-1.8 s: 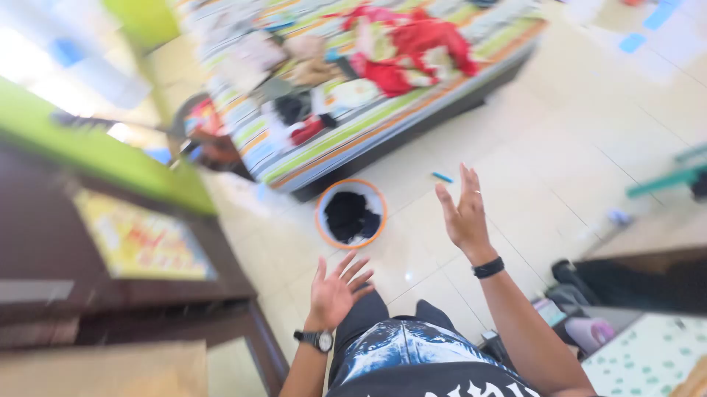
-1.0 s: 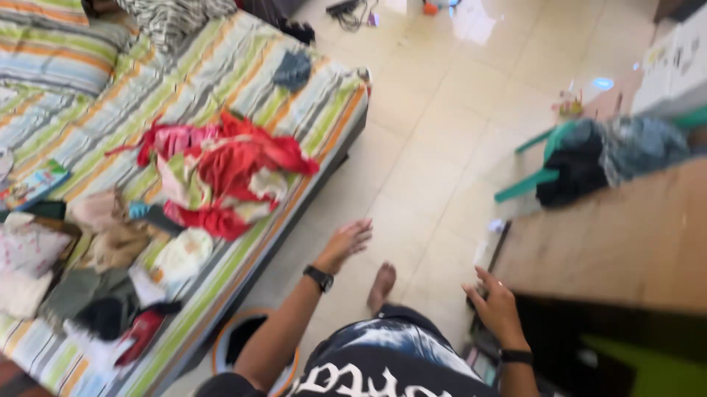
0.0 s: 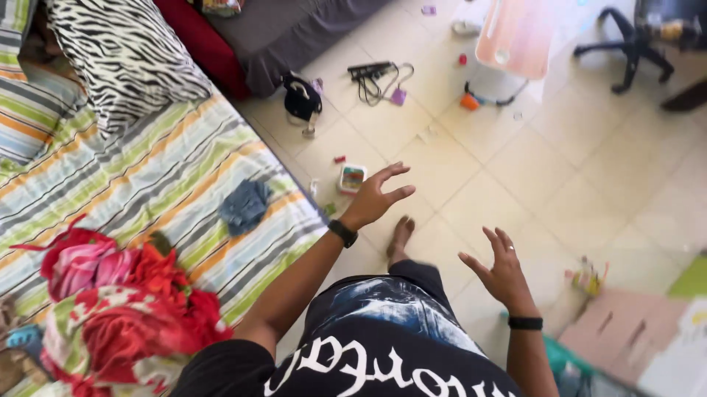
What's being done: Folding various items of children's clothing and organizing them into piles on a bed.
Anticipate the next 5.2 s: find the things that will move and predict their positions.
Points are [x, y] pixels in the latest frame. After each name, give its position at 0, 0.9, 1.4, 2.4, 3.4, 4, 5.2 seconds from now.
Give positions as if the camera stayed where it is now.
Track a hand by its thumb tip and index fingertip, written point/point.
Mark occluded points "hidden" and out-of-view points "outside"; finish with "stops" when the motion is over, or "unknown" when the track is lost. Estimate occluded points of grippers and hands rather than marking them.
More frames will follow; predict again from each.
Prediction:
left hand: [409, 190]/[406, 171] outside outside outside outside outside outside
right hand: [461, 254]/[483, 227] outside outside outside outside outside outside

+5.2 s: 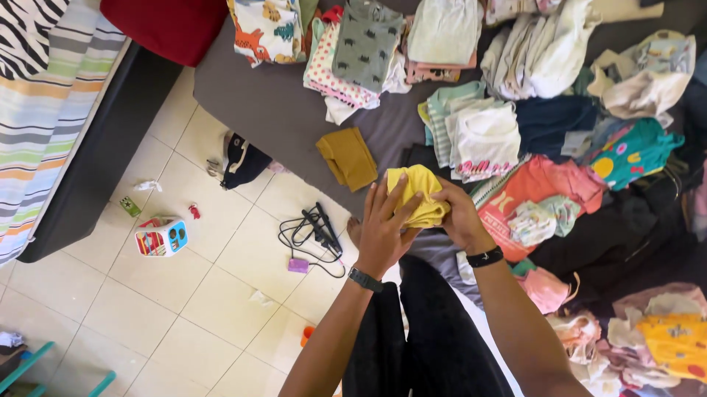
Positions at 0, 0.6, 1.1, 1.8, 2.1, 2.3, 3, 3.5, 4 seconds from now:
yellow shorts: [419, 196] [370, 214] [368, 251] [398, 240] [395, 252] [392, 237] [410, 198] [399, 196] [393, 194]
folded black garment: [425, 160] [425, 160] [425, 160] [425, 160] [425, 160] [425, 160] [457, 264] [685, 281] [641, 256]
left hand: [424, 226]/[422, 192] [336, 215]/[353, 216] [364, 241]/[365, 234] [398, 287]/[401, 257] [395, 261]/[379, 240] [390, 242]/[382, 231] [396, 209]/[393, 197] [385, 220]/[365, 210] [417, 262]/[409, 258]
right hand: [433, 193]/[420, 173] [428, 194]/[400, 184] [401, 267]/[365, 235] [400, 243]/[382, 227] [394, 256]/[387, 246] [427, 226]/[419, 226] [464, 275]/[471, 263] [670, 303]/[687, 295] [552, 232]/[574, 218]

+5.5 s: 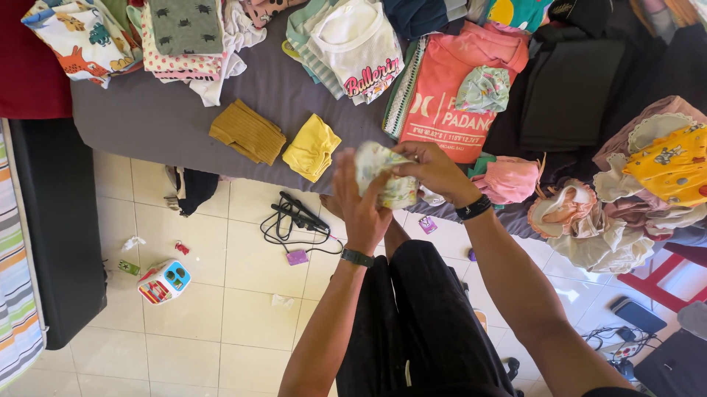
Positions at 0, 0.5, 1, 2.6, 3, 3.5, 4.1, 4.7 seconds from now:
white floral bloomers: [387, 174] [360, 172] [352, 167] stops
teal garment with colorful print: [517, 12] [500, 10] outside [436, 122] [434, 102] stops
pale yellow bloomers: hidden hidden outside hidden hidden [424, 128] stops
pink shorts: hidden hidden [504, 21] [504, 21] [504, 21] [504, 21] [530, 37] [464, 178]
left hand: [399, 195]/[385, 169] [356, 173]/[353, 163] [399, 157]/[383, 150] [428, 140]/[422, 122] [419, 117]/[396, 102] [429, 131]/[421, 122] [432, 130]/[386, 116] [477, 190]/[467, 166]
right hand: [396, 162]/[390, 152] [499, 34]/outside outside/[627, 13] [521, 31]/[538, 29] unknown

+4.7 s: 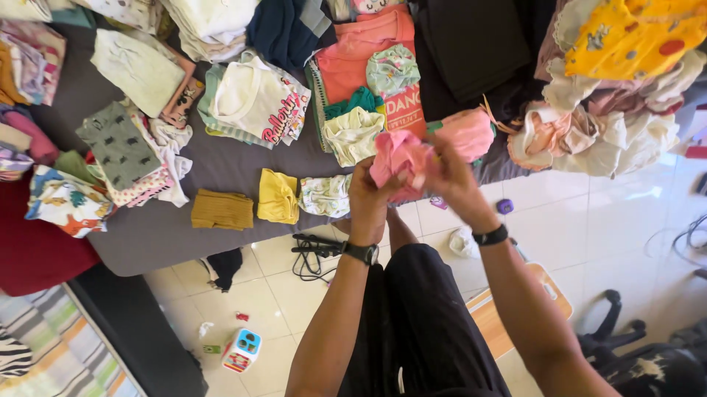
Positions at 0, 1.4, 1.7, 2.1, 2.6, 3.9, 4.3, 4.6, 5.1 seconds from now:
pink shorts: [400, 162] [383, 154] [370, 145] [320, 135] [322, 117] [142, 229] hidden hidden hidden
pink cartoon shirt: [376, 6] [376, 6] [376, 6] outside outside [116, 264] [149, 242] [139, 248] [138, 251]
left hand: [399, 175]/[385, 156] [381, 174]/[364, 162] [356, 138]/[336, 128] [321, 131]/[303, 121] [330, 121]/[305, 104] [131, 279]/[131, 268] [156, 253]/[169, 255] [164, 241]/[133, 240] [221, 214]/[208, 224]
right hand: [418, 166]/[420, 141] [388, 185]/[395, 160] [377, 137]/[374, 104] [372, 7]/outside outside [216, 261]/[214, 246] [175, 257]/[173, 240] [190, 231]/[186, 213] [377, 28]/[385, 20]

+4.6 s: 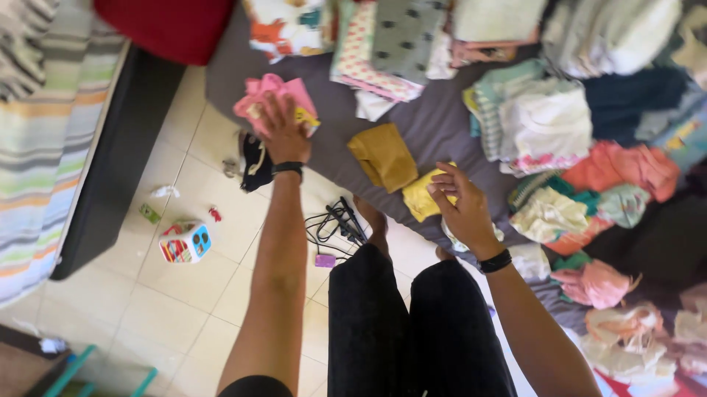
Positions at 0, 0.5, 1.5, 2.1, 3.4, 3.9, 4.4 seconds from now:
light blue ruffled shirt: [676, 135] [676, 135] hidden [655, 248] [530, 288] [556, 298] [577, 265]
left hand: [304, 124]/[285, 96] [424, 177]/[403, 173] [674, 232]/[655, 214] [613, 243]/[594, 229] [514, 308]/[514, 301] [554, 297]/[548, 277] [608, 283]/[600, 266]
right hand: [434, 187]/[441, 166] outside unknown

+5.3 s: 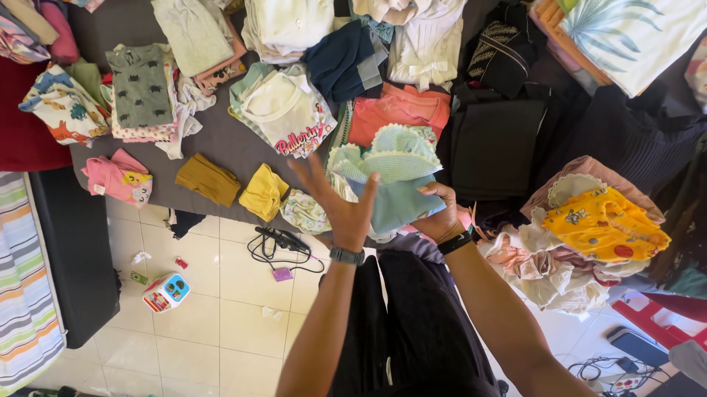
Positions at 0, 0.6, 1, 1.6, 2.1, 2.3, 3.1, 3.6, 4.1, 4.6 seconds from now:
light blue ruffled shirt: [392, 179] [362, 169] [353, 185] [388, 195] [361, 245] [370, 262] [501, 334] [563, 327] [536, 359] [510, 332]
white strappy garment: [426, 46] [426, 46] [427, 50] [453, 105] [406, 265] [405, 279] [519, 374] [575, 367] outside [528, 367]
peach ruffled garment: [514, 254] [514, 254] [514, 254] [514, 254] [514, 254] [514, 254] [514, 254] [514, 254] [511, 257] [486, 257]
left hand: [378, 181]/[338, 154] [359, 179]/[352, 169] [343, 191]/[342, 184] [377, 198]/[376, 185] [378, 270]/[388, 247] [396, 298]/[397, 266] [501, 378]/[505, 357] [561, 348]/[554, 333] [503, 271]/[481, 254] [470, 263]/[468, 254]
right hand: [426, 188]/[407, 178] [432, 74]/[427, 80] [437, 56]/[434, 67] [483, 127]/[498, 110] [418, 290]/[418, 271] [425, 313]/[419, 295] [516, 380]/[521, 358] [565, 373]/[567, 356] outside/[545, 386] [520, 369]/[527, 355]

